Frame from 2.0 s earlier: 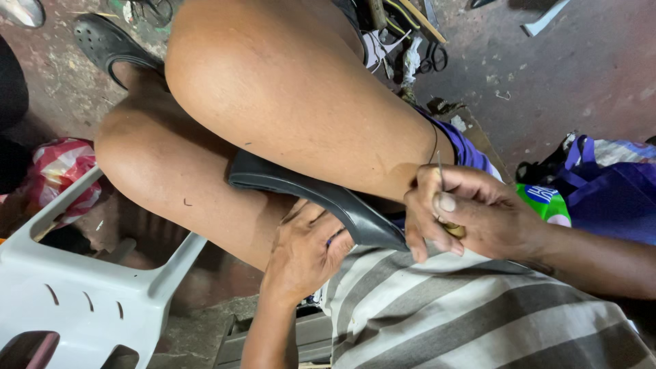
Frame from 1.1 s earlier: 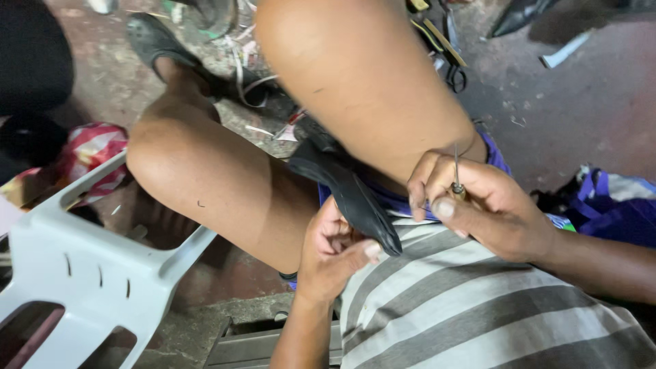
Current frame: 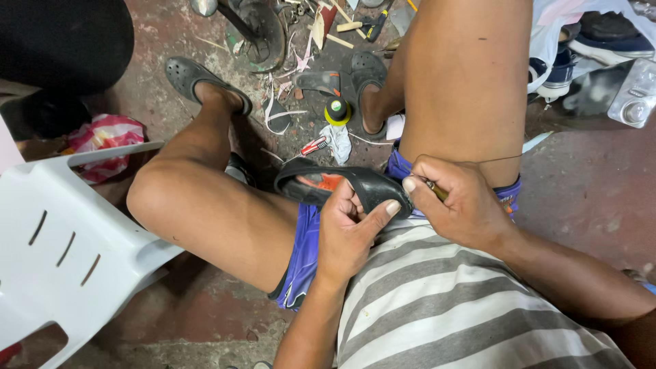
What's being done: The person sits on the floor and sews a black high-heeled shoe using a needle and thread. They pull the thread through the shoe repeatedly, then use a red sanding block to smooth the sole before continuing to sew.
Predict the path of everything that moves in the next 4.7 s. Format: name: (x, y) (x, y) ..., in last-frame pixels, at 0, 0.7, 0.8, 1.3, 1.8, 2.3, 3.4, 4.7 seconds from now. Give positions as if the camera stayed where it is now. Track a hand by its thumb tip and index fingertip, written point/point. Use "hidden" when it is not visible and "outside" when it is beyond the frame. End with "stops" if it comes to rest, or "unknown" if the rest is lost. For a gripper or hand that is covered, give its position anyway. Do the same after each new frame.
black low-heeled shoe: (346, 189) (352, 172) (348, 170) (343, 161) (343, 149) (349, 141) (333, 140) (344, 143)
wooden-handled sewing awl: (436, 189) (401, 179) (394, 168) (567, 172) (475, 181) (354, 193) (414, 178) (460, 141)
black thread: (492, 160) (479, 150) (486, 153) (450, 193) (450, 193) (450, 193) hidden (444, 169)
left hand: (394, 204)/(385, 191) (366, 199)/(366, 179) (357, 189)/(359, 170) (320, 171)/(331, 145) (296, 194)/(331, 145) (320, 206)/(342, 153) (400, 184)/(390, 174) (244, 160)/(238, 157)
right hand: (409, 182)/(420, 193) (381, 182)/(391, 189) (391, 175)/(382, 170) (537, 141)/(517, 149) (464, 158)/(444, 153) (383, 202)/(352, 183) (449, 189)/(413, 178) (435, 150)/(422, 149)

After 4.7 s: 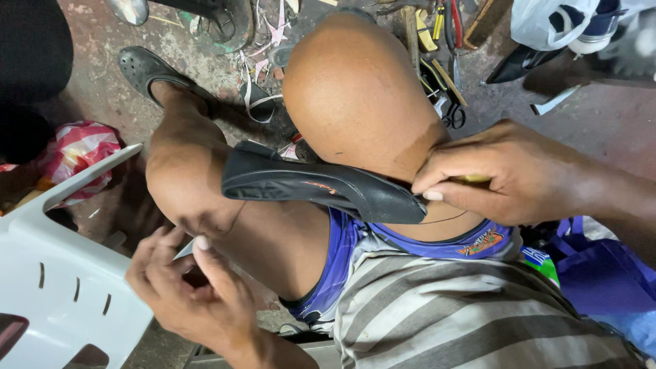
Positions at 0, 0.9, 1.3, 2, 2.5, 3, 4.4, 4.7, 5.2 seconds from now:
wooden-handled sewing awl: (466, 179) (468, 178) (433, 206) (429, 211) (426, 213) hidden (442, 256) hidden hidden
black thread: (446, 218) (447, 220) (440, 225) (438, 223) (437, 222) (449, 220) (480, 193) hidden hidden
left hand: (201, 238)/(195, 233) (301, 251)/(302, 245) (353, 210)/(351, 217) (360, 210)/(368, 216) (364, 213)/(367, 217) (354, 216)/(349, 208) (377, 243)/(375, 217) (401, 264)/(406, 219) unknown
right hand: (434, 192)/(418, 186) (444, 197)/(427, 190) (451, 211)/(431, 204) (458, 231)/(424, 199) (461, 217)/(433, 195) (456, 192)/(506, 161) (420, 274)/(416, 260) (443, 258)/(438, 258) unknown

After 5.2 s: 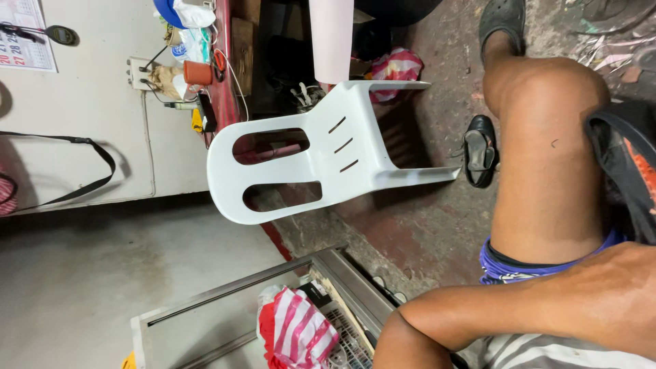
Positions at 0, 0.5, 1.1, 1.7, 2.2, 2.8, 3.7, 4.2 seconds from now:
black low-heeled shoe: (630, 159) (630, 159) (630, 159) (621, 242) (626, 243) (629, 266) outside (621, 268)

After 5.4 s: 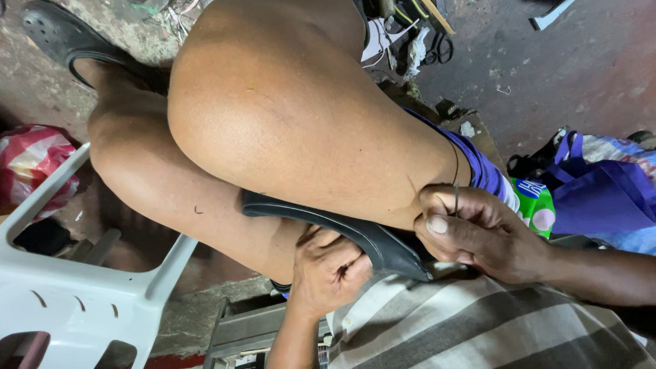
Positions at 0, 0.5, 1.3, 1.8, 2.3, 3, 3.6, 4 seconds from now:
black low-heeled shoe: (343, 228) (325, 230) (323, 292) (308, 273) (314, 238) (319, 235) (318, 241) (338, 227)
wooden-handled sewing awl: (456, 205) (455, 241) (386, 334) (394, 291) (407, 247) (426, 239) (444, 230) (454, 232)
black thread: (456, 164) (444, 169) (427, 198) stops
left hand: (371, 256)/(363, 255) (386, 271)/(374, 256) (344, 335)/(350, 288) (364, 307)/(359, 276) (391, 271)/(377, 250) (382, 265)/(373, 255) (361, 260)/(345, 244) (337, 272)/(329, 272)
right hand: (436, 219)/(458, 238) (451, 221)/(428, 241) (437, 336)/(388, 325) (460, 307)/(407, 291) (484, 261)/(412, 238) (442, 262)/(419, 248) (451, 236)/(434, 219) (459, 236)/(439, 222)

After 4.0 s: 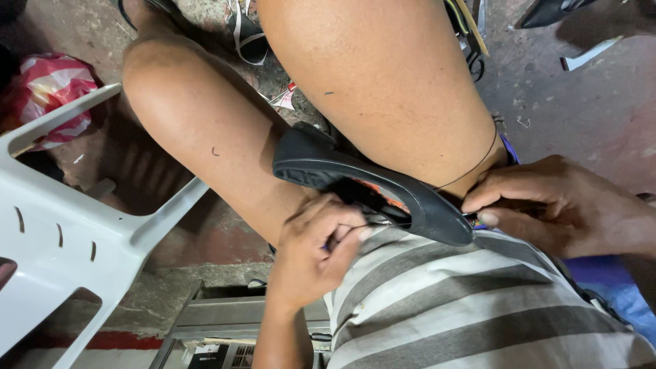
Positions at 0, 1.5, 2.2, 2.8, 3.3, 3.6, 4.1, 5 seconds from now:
black low-heeled shoe: (374, 188) (375, 189) (393, 180) (393, 180) (393, 180) (393, 180) (394, 188) (382, 189)
wooden-handled sewing awl: (477, 218) hidden hidden (498, 219) (502, 232) (535, 234) (522, 233) (501, 232)
black thread: (477, 164) (463, 176) (452, 168) (485, 159) (434, 236) (506, 180) (496, 186) (488, 217)
left hand: (364, 232)/(356, 230) (396, 232)/(400, 226) (434, 252)/(426, 231) (431, 228)/(431, 214) (414, 238)/(434, 213) (452, 255)/(473, 212) (471, 278)/(476, 176) (380, 218)/(382, 203)
right hand: (482, 223)/(462, 208) (471, 242)/(480, 223) (491, 233)/(511, 205) (467, 250)/(451, 209) (485, 257)/(477, 255) (498, 251)/(489, 244) (499, 185)/(495, 175) (468, 257)/(450, 196)

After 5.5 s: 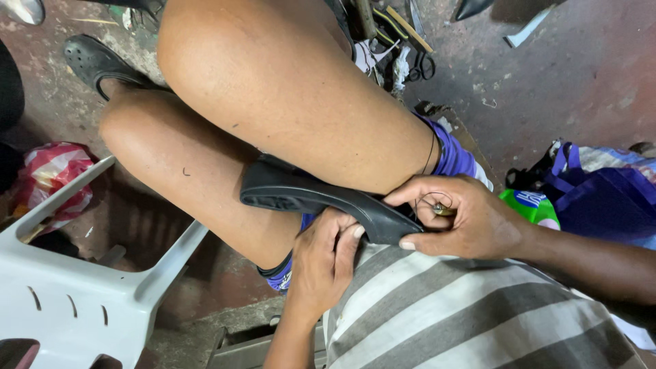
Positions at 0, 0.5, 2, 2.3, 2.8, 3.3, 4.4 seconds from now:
black low-heeled shoe: (333, 200) (331, 205) (334, 199) (334, 197) (335, 197) (333, 203) (234, 243)
wooden-handled sewing awl: (441, 209) (439, 209) (464, 224) (439, 215) (442, 208) (429, 176) hidden
black thread: (430, 195) (259, 231) (252, 228) (254, 226) (427, 143) (429, 146) (374, 160)
left hand: (356, 226)/(350, 225) (226, 243)/(215, 251) (362, 225)/(357, 218) (351, 231)/(331, 251) (363, 233)/(360, 225) (361, 236)/(356, 231) (254, 232)/(255, 215)
right hand: (411, 247)/(388, 207) (412, 250)/(392, 209) (464, 257)/(427, 192) (432, 242)/(421, 213) (433, 192)/(433, 207) (408, 192)/(426, 206) outside

